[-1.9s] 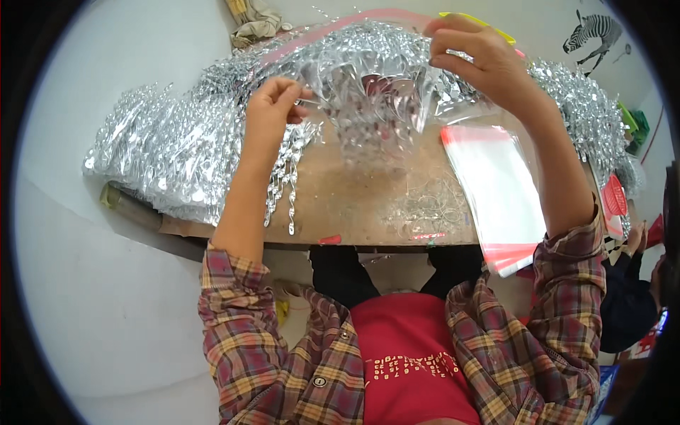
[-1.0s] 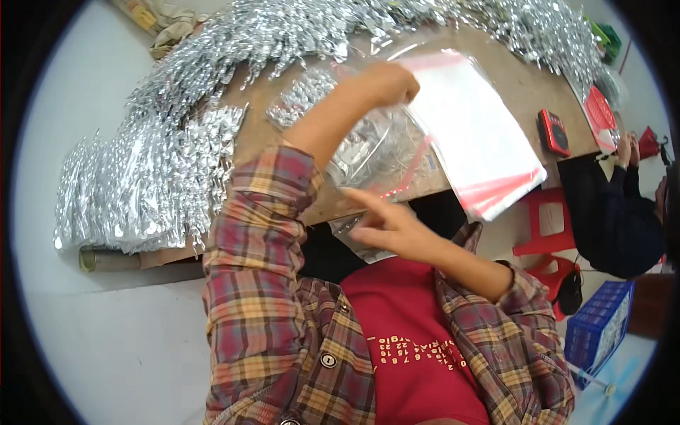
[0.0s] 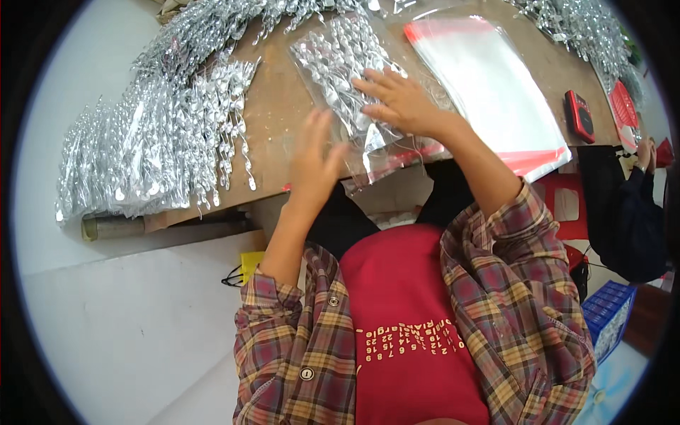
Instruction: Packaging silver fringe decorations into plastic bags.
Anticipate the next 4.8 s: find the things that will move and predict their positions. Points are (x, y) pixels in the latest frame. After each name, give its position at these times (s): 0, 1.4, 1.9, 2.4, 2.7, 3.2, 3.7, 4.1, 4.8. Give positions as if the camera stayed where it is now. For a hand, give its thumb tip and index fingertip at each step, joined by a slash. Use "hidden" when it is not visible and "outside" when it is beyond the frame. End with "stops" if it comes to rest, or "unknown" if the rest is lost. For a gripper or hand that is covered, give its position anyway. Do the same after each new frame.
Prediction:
clear bag of silver fringe: (353, 90) (358, 106) (355, 105) (348, 105) (349, 107) (353, 103) (336, 91) (335, 86) (345, 98)
red adhesive backing strip: (398, 161) (624, 190) (461, 134) (454, 126) (454, 122) (435, 137) (414, 153) (439, 151) hidden
left hand: (341, 148)/(327, 121) (301, 194)/(294, 181) (335, 179)/(353, 154) (325, 183)/(336, 170) (320, 163)/(321, 154) (299, 166)/(289, 147) (370, 180)/(353, 140) (369, 181)/(349, 140) (293, 149)/(300, 131)
right hand: (368, 108)/(360, 78) (627, 194)/(626, 188) (448, 164)/(424, 140) (422, 152)/(414, 149) (412, 137)/(409, 125) (435, 120)/(436, 100) (371, 180)/(367, 132) (384, 165)/(393, 116) (409, 114)/(404, 85)

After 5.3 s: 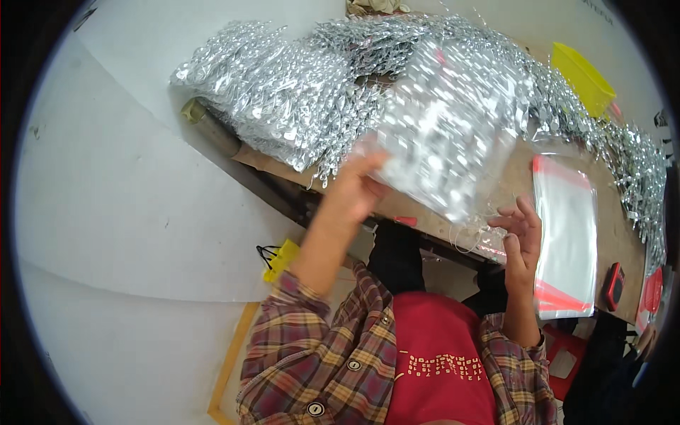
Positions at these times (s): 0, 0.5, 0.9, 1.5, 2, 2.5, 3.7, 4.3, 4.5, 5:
clear bag of silver fringe: (446, 133) (269, 86) (260, 89) (261, 90) (265, 81) stops
bunch of twisted silver strands: (351, 125) (351, 125) (351, 125) (351, 125) (376, 132) (404, 152) (418, 150) (413, 155) stops
left hand: (381, 154)/(384, 134) (271, 95)/(249, 73) (278, 94)/(268, 75) (292, 94)/(276, 59) (376, 131)/(351, 108) (424, 157)/(401, 123) (425, 188)/(435, 162) (468, 231)/(481, 212) (494, 218)/(504, 192) (560, 210)/(563, 201)
right hand: (508, 233)/(521, 201) (499, 243)/(502, 227) (486, 247)/(483, 239) (490, 249)/(487, 241) (491, 255)/(487, 247) (517, 204)/(513, 191) (526, 193)/(529, 182) (562, 183)/(547, 177) (585, 172)/(561, 162) (601, 189)/(578, 166)

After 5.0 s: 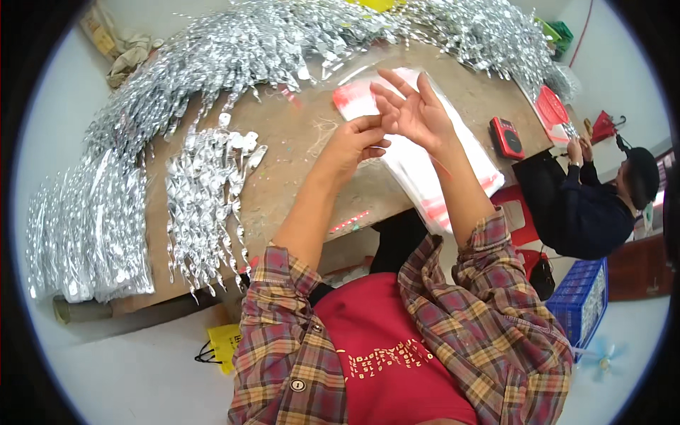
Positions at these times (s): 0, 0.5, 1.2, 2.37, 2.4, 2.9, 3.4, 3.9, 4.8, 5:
bunch of twisted silver strands: (209, 202) (209, 202) (204, 203) (216, 207) (218, 206) (222, 209) (211, 213) (211, 213) (215, 212) (217, 211)
red adhesive backing strip: (433, 159) (345, 143) hidden hidden hidden hidden hidden hidden hidden hidden
left hand: (387, 129)/(387, 115) (341, 175)/(340, 170) (177, 246)/(164, 236) (204, 217)/(188, 204) (203, 216)/(188, 202) (203, 219)/(191, 208) (246, 252)/(230, 225) (229, 254)/(222, 229) (243, 254)/(240, 234) (245, 254)/(243, 232)
right hand: (424, 73)/(380, 71) (448, 72)/(415, 64) (272, 182)/(250, 166) (218, 212)/(208, 184) (219, 208)/(210, 180) (224, 203)/(213, 178) (274, 216)/(249, 214) (256, 199)/(234, 195) (277, 183)/(253, 181) (288, 192)/(273, 179)

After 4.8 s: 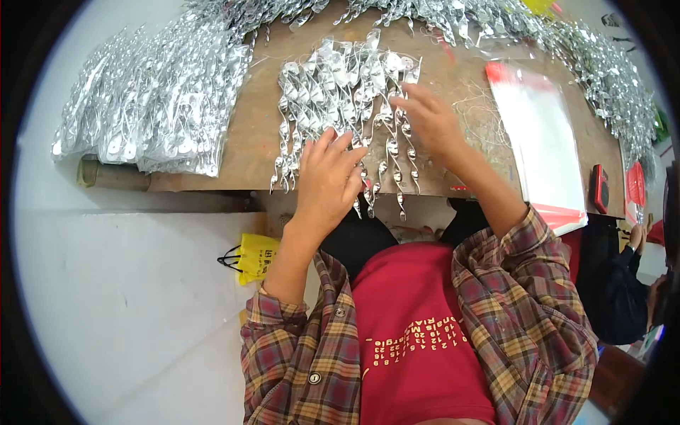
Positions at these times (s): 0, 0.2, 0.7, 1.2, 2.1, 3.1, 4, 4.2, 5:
left hand: (354, 172)/(360, 150) (354, 174)/(363, 151) (344, 178)/(363, 160) (318, 165)/(327, 143) (339, 163)/(328, 119) (327, 153)/(319, 116) (377, 234)/(376, 224) (376, 235)/(378, 220) (382, 193)/(388, 173)
right hand: (413, 119)/(394, 105) (421, 133)/(413, 113) (401, 123)/(393, 106) (395, 121)/(391, 99) (361, 58)/(368, 39) (336, 44)/(338, 43) (404, 144)/(383, 134) (406, 146)/(386, 138) (406, 146)/(394, 138)

